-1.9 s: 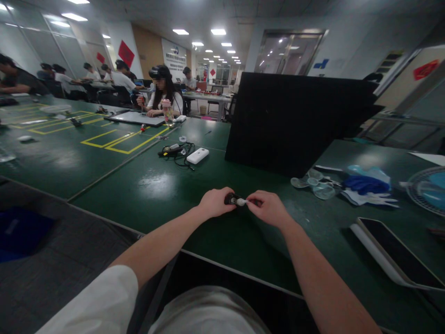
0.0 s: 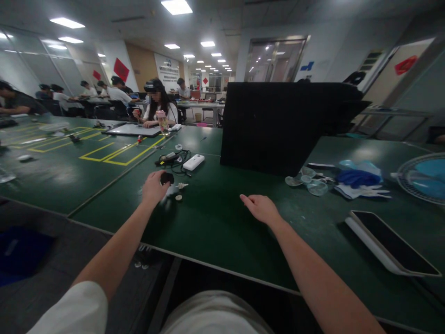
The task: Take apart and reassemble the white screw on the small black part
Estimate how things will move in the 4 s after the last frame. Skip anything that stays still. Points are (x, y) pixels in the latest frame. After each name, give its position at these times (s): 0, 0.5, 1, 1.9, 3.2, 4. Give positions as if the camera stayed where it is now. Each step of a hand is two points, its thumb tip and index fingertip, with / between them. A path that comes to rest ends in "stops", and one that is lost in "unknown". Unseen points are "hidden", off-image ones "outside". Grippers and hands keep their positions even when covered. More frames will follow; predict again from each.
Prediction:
small black housing: (167, 178) (218, 183) (254, 192) (224, 200) stops
white plastic screw shaft: (182, 186) hidden hidden hidden (238, 200) (237, 202)
small white gear disc: (179, 197) (179, 197) (179, 197) (231, 200) stops
left hand: (169, 181)/(168, 171) (222, 185)/(215, 178) (257, 195)/(252, 186) (226, 207)/(228, 194) (226, 208)/(227, 196) (229, 209)/(229, 197)
right hand: (242, 196)/(249, 209) (257, 185)/(256, 200) (272, 178)/(264, 191) (236, 201)/(231, 199) (243, 198)/(243, 201) (281, 180)/(262, 194)

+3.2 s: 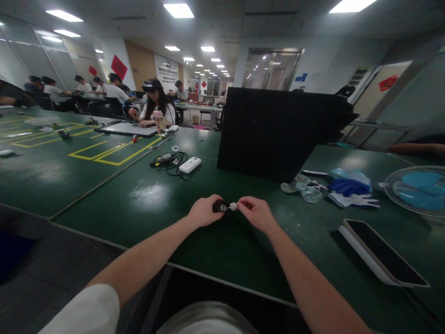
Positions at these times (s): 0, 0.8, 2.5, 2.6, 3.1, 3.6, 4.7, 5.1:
small black housing: (220, 206) (221, 207) hidden (205, 184) (259, 204) (214, 196) (218, 206) (217, 204)
small white gear disc: (223, 208) (225, 209) (194, 197) (199, 199) (221, 209) (245, 221) (225, 208) (218, 205)
right hand: (239, 204)/(238, 207) (276, 186)/(258, 200) (276, 186)/(260, 200) (279, 186)/(262, 200) (297, 192)/(273, 197) (245, 224)/(252, 220) (226, 213)/(221, 212) (237, 211)/(230, 206)

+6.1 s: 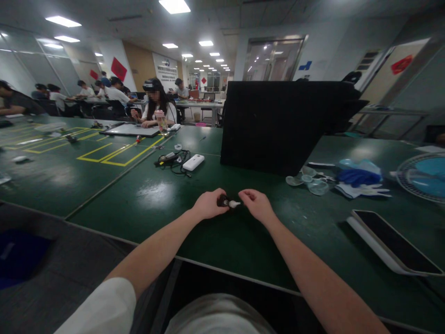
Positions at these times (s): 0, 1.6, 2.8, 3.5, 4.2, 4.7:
small black housing: (223, 201) (191, 182) (231, 178) (221, 199) (224, 202) (224, 203)
white plastic screw shaft: (234, 204) (203, 191) (250, 215) (250, 215) hidden hidden
small white gear disc: (226, 202) (190, 202) (190, 202) hidden hidden hidden
left hand: (228, 208)/(226, 197) (191, 183)/(187, 177) (230, 181)/(230, 177) (222, 205)/(221, 193) (228, 211)/(227, 198) (229, 211)/(228, 198)
right hand: (242, 194)/(241, 196) (259, 185)/(254, 199) (272, 179)/(262, 192) (239, 205)/(237, 204) (233, 203)/(231, 203) (234, 203)/(231, 204)

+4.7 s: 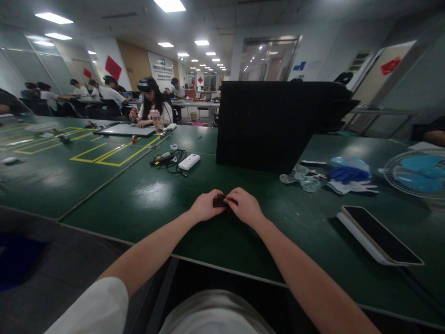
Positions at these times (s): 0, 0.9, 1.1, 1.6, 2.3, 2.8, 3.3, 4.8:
small black housing: (220, 201) (223, 201) (223, 201) (221, 201) (221, 200) (218, 198) (179, 186) (263, 201)
white plastic screw shaft: hidden (249, 205) (244, 193) (229, 201) (231, 201) (226, 196) (185, 183) hidden
left hand: (224, 209)/(223, 196) (223, 208)/(222, 195) (224, 207)/(222, 196) (224, 208)/(223, 196) (224, 208)/(222, 196) (221, 204)/(218, 193) (178, 190)/(179, 179) (269, 207)/(261, 195)
right hand: (228, 201)/(226, 202) (248, 206)/(248, 205) (246, 190)/(246, 191) (232, 201)/(232, 203) (282, 181)/(253, 181) (283, 178)/(256, 180) (285, 179)/(260, 179) (308, 186)/(279, 180)

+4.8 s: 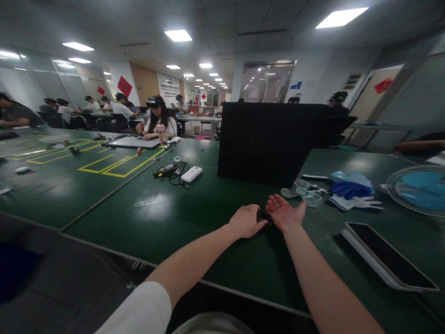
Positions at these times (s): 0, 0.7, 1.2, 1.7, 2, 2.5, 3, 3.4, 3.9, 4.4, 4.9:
small black housing: (263, 216) (224, 205) (223, 210) (225, 213) (224, 211) (224, 211) (223, 211) (223, 212) (224, 211) (193, 200) (172, 196)
white plastic screw shaft: hidden hidden hidden hidden (249, 220) (244, 209) (234, 209) (232, 211) (234, 211) (202, 201) (186, 201)
small white gear disc: hidden (240, 222) (232, 207) (226, 214) (224, 211) (225, 212) (227, 212) (225, 213) (227, 212) (195, 200) (183, 206)
left hand: (268, 222)/(261, 209) (224, 209)/(221, 200) (224, 215)/(224, 204) (226, 216)/(225, 207) (225, 214)/(224, 205) (225, 215)/(224, 205) (226, 217)/(223, 207) (226, 218)/(224, 208) (227, 218)/(225, 207) (193, 207)/(195, 196) (172, 201)/(174, 191)
right hand: (307, 202)/(278, 195) (239, 223)/(241, 222) (235, 208)/(232, 209) (238, 215)/(238, 209) (250, 222)/(245, 219) (244, 207)/(243, 206) (238, 208)/(236, 203) (235, 210)/(235, 204) (281, 196)/(257, 194) (275, 194)/(255, 194) (272, 194)/(253, 195)

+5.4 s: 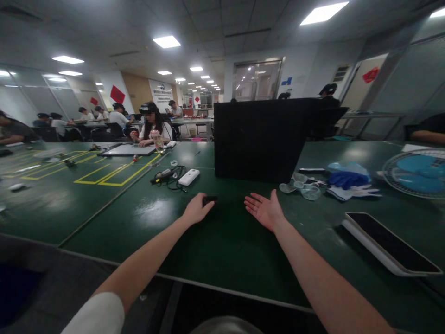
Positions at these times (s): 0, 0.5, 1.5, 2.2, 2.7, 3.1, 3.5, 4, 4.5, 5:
small black housing: (209, 199) (242, 204) (217, 213) (220, 216) (219, 216) (218, 215) (218, 214) (178, 203) (169, 197) (255, 215)
white plastic screw shaft: hidden hidden hidden hidden (228, 216) (229, 215) (229, 215) (186, 207) (185, 207) hidden
small white gear disc: hidden hidden hidden (222, 217) (223, 217) (220, 216) (221, 215) (201, 220) (181, 225) hidden
left hand: (212, 201)/(206, 196) (244, 205)/(237, 202) (222, 222)/(219, 210) (221, 221)/(219, 209) (225, 221)/(219, 211) (224, 221)/(219, 211) (223, 221)/(220, 210) (178, 209)/(184, 200) (173, 198)/(164, 193) (255, 219)/(247, 209)
right hand: (274, 189)/(252, 193) (274, 189)/(252, 195) (223, 218)/(220, 218) (239, 212)/(239, 213) (228, 214)/(226, 216) (250, 195)/(242, 201) (271, 189)/(253, 197) (267, 189)/(252, 198) (266, 190)/(252, 198) (282, 191)/(261, 195)

